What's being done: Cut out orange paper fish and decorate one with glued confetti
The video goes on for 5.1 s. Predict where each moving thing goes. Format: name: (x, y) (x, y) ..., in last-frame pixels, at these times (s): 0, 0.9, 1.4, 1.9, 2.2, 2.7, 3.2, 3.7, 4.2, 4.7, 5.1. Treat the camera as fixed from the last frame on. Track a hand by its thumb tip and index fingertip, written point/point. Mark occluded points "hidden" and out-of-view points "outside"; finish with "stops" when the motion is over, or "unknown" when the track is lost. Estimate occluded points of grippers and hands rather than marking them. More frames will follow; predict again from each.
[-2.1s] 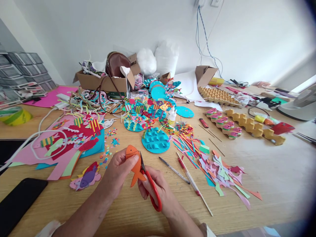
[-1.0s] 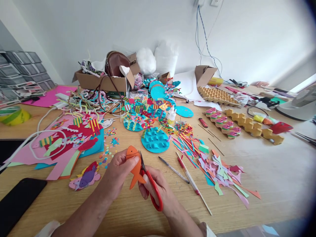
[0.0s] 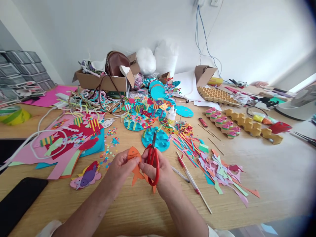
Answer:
red-handled scissors: (153, 157) (163, 147) (157, 137) (163, 153) (149, 166) (148, 164) (169, 149) (163, 142) (167, 138) (155, 143) (156, 145)
orange paper fish: (135, 163) (137, 154) (137, 155) (133, 152) (131, 174) (134, 189) stops
orange paper fish: (154, 188) (154, 188) (154, 188) (154, 188) (154, 188) (149, 182) (151, 159) (147, 157) hidden (114, 149) (114, 148)
left hand: (140, 157)/(138, 165) (132, 150)/(132, 156) (141, 154)/(134, 162) (136, 153)/(132, 159) (130, 176)/(135, 169) (130, 182)/(137, 179) (144, 165)/(146, 156) (139, 160)/(135, 169) (124, 153)/(127, 149) (133, 151)/(131, 150) (130, 150)/(131, 150)
right hand: (138, 163)/(144, 159) (150, 153)/(154, 148) (146, 146)/(151, 142) (157, 158)/(158, 157) (153, 170)/(150, 166) (152, 170)/(148, 166) (155, 155)/(161, 150) (149, 151)/(154, 145) (152, 143)/(157, 140) (137, 149)/(145, 146) (139, 150)/(145, 147)

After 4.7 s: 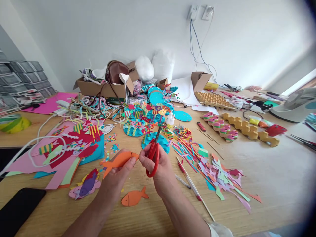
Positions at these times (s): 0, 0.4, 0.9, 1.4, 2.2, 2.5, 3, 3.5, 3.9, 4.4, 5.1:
red-handled scissors: (155, 150) (156, 151) (150, 153) (150, 184) (151, 183) (151, 183) (151, 183) (151, 183) (149, 183) (150, 187) (160, 191)
orange paper fish: (120, 160) (119, 158) (119, 160) (100, 152) (104, 154) (104, 155) (106, 155) (105, 155) (105, 155) (104, 157) (112, 163)
left hand: (134, 158)/(132, 157) (131, 158)/(132, 157) (132, 158)/(133, 164) (128, 153)/(129, 157) (128, 156)/(131, 158) (128, 157)/(132, 158) (129, 157)/(132, 159) (130, 158)/(132, 159) (130, 158)/(132, 160) (130, 159)/(132, 162) (133, 168)/(137, 171)
right hand: (138, 156)/(146, 153) (140, 157)/(146, 154) (135, 160)/(142, 155) (140, 182)/(150, 193) (139, 180)/(154, 188) (141, 181)/(155, 189) (141, 181)/(155, 189) (140, 182)/(155, 190) (140, 181)/(155, 189) (141, 185)/(154, 194) (148, 193)/(162, 200)

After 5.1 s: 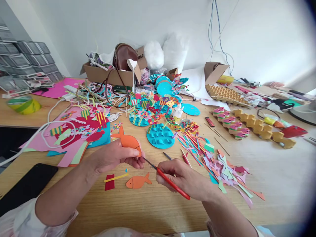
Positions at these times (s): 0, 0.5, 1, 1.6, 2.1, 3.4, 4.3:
red-handled scissors: (165, 178) (166, 180) (166, 179) (167, 158) (160, 146) (162, 146) (159, 150)
orange paper fish: (129, 142) (131, 143) (132, 143) (125, 141) (126, 146) (125, 143) (135, 152)
left hand: (141, 154)/(144, 157) (141, 157)/(144, 160) (141, 157)/(145, 160) (138, 149)/(139, 154) (140, 150)/(139, 160) (140, 147)/(141, 156) (143, 150)/(140, 158)
right hand: (154, 178)/(168, 186) (154, 180)/(171, 186) (155, 179)/(171, 186) (155, 168)/(159, 163) (144, 153)/(151, 150) (147, 151)/(153, 151) (149, 153)/(152, 155)

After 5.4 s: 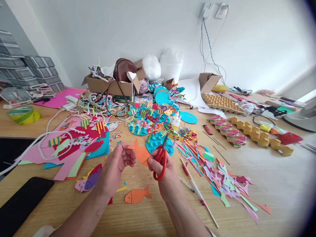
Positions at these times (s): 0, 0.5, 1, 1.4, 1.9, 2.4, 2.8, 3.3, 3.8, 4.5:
red-handled scissors: (161, 156) (154, 158) (152, 151) (162, 145) (158, 150) (157, 151) (157, 163) (162, 174) (161, 152) (148, 156)
orange paper fish: (142, 154) (137, 156) (138, 160) (139, 147) (133, 146) (131, 145) (127, 142) (128, 140) (132, 148) (141, 166)
left hand: (124, 145)/(134, 149) (138, 151)/(136, 159) unknown
right hand: (149, 159)/(152, 156) (142, 160)/(147, 159) (147, 156)/(149, 155) (148, 151)/(153, 149) (143, 154)/(149, 152) (142, 155)/(148, 153) (147, 161)/(151, 168) (150, 171)/(158, 179) (145, 157)/(152, 154) (148, 162)/(149, 165)

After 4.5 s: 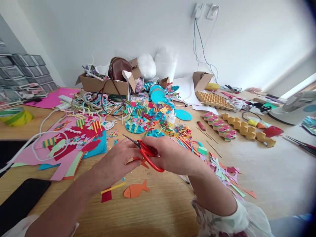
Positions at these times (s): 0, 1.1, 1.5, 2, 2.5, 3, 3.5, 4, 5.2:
red-handled scissors: (145, 151) (155, 148) (151, 169) (151, 174) (151, 174) (151, 174) (151, 174) (152, 177) (152, 178)
orange paper fish: (138, 160) (133, 161) (132, 164) (134, 163) (134, 165) (133, 166) (132, 167) (131, 169) (131, 171)
left hand: (144, 159)/(149, 161) (138, 150)/(136, 159) (137, 149)/(134, 158) (137, 149)/(135, 159) (138, 150)/(136, 160) (138, 151)/(135, 161) (138, 152)/(135, 161) (138, 154)/(134, 162) (138, 157)/(134, 165)
right hand: (145, 156)/(146, 158) (142, 152)/(147, 151) (142, 161)/(146, 173) (140, 167)/(145, 180) (140, 166)/(146, 181) (140, 165)/(147, 181) (139, 168)/(149, 183) (143, 169)/(147, 186) (143, 173)/(149, 188)

